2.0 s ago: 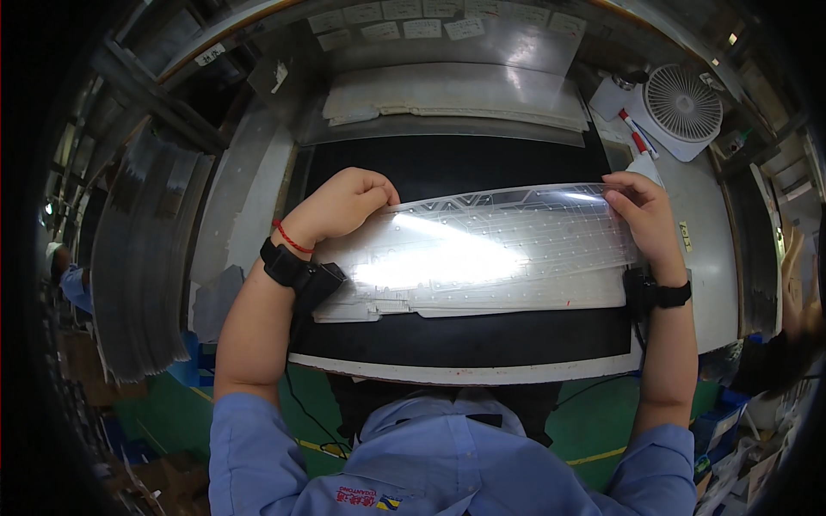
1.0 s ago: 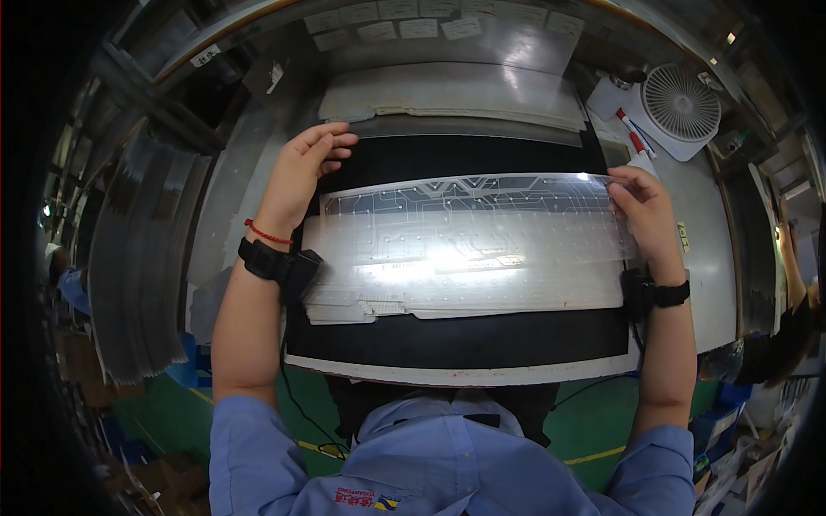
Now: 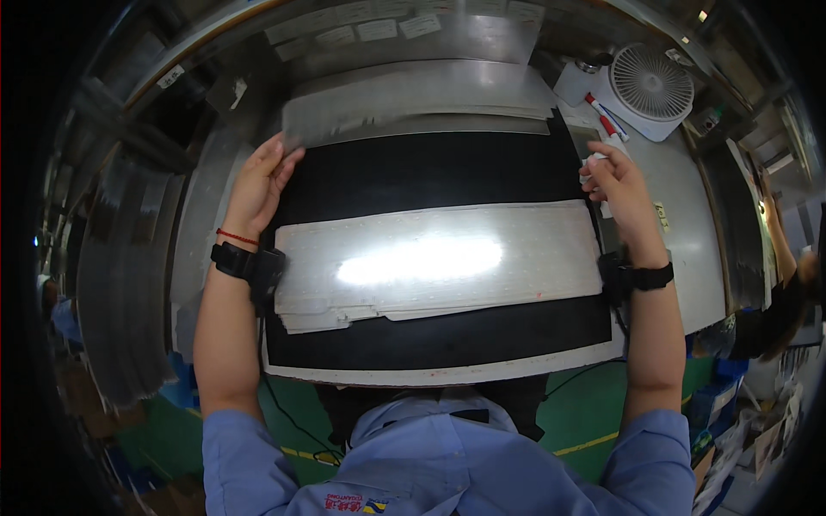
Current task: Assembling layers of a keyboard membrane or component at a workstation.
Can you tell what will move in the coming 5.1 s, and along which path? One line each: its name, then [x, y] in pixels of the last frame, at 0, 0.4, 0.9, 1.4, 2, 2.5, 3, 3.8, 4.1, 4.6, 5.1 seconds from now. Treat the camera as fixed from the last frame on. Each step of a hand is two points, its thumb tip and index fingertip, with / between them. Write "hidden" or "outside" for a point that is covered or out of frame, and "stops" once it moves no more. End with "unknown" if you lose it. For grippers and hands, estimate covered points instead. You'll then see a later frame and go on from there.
transparent keyboard circuit membrane: [439, 258] [436, 257] [451, 204] [452, 183] [440, 159] [431, 155] [415, 107] [422, 93] hidden hidden hidden
transparent keyboard circuit membrane: hidden hidden hidden hidden hidden [436, 261] [438, 230] [444, 170] stops
left hand: [276, 140]/[289, 138] [275, 139]/[286, 149] [301, 150]/[317, 162] [303, 150]/[321, 156] [299, 158]/[307, 159] [301, 161]/[309, 160] [284, 148]/[296, 142] [301, 154]/[311, 160] stops
right hand: [590, 162]/[586, 149] [565, 212]/[561, 198] [593, 163]/[586, 155] [598, 158]/[592, 150] [590, 161]/[586, 150] [563, 227]/[556, 193] [578, 181]/[572, 174] [588, 167]/[586, 153] [566, 216]/[563, 208] [559, 240]/[554, 232] [561, 241]/[554, 232]

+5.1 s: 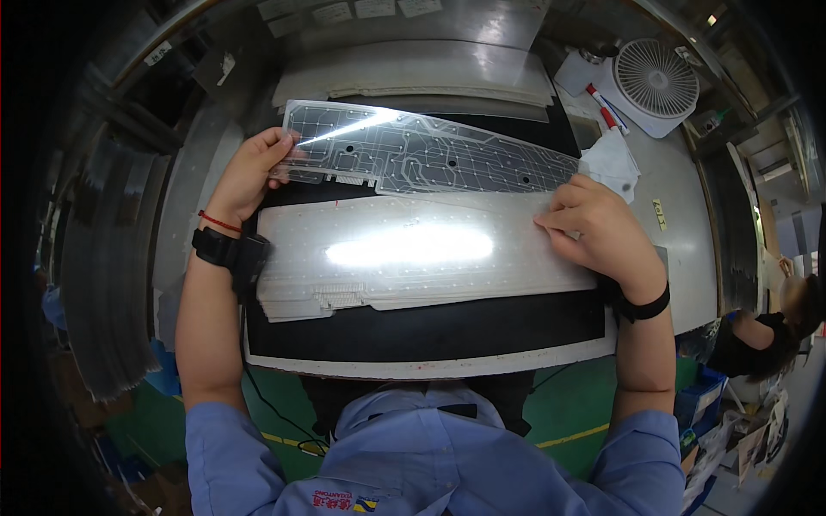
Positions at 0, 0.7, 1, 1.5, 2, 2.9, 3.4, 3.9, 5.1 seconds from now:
transparent keyboard circuit membrane: [434, 154] [435, 154] [435, 155] [436, 154] [434, 154] [434, 152] [431, 147] [439, 149] [437, 108]
left hand: [291, 135]/[300, 141] [291, 135]/[300, 142] [291, 135]/[300, 141] [291, 136]/[301, 142] [290, 136]/[300, 142] [287, 134]/[297, 140] [278, 132]/[288, 136] [291, 133]/[299, 137] [270, 130]/[280, 130]
right hand: [558, 233]/[551, 223] [559, 237]/[550, 225] [558, 237]/[549, 225] [563, 230]/[553, 220] [561, 231]/[551, 222] [597, 165]/[600, 171] [605, 149]/[608, 139] [554, 199]/[579, 137] [596, 165]/[587, 166]

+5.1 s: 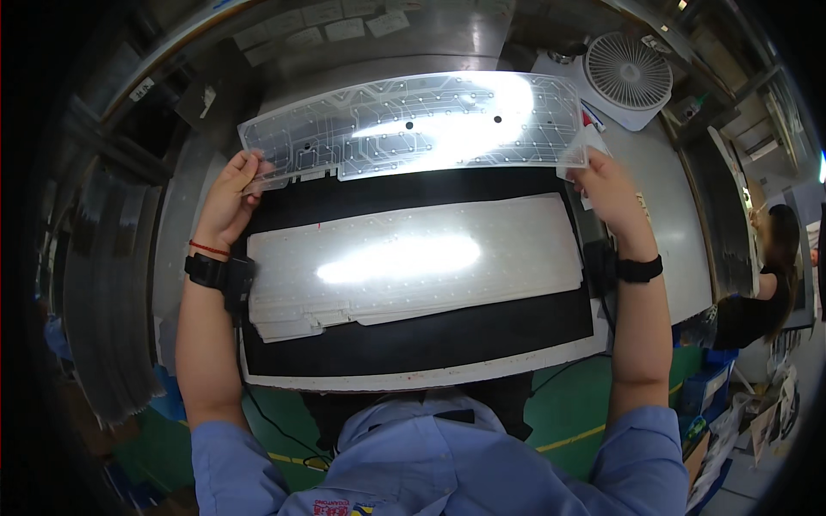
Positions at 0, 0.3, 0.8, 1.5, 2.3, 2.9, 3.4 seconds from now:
transparent keyboard circuit membrane: [410, 124] [413, 125] [411, 124] [411, 129] [411, 127] [411, 128] [416, 144]
right hand: [572, 165]/[564, 167] [533, 234]/[532, 198] [548, 186]/[550, 189] [540, 199]/[540, 197] [544, 189]/[537, 186] [540, 194]/[536, 194] [593, 135]/[571, 141]

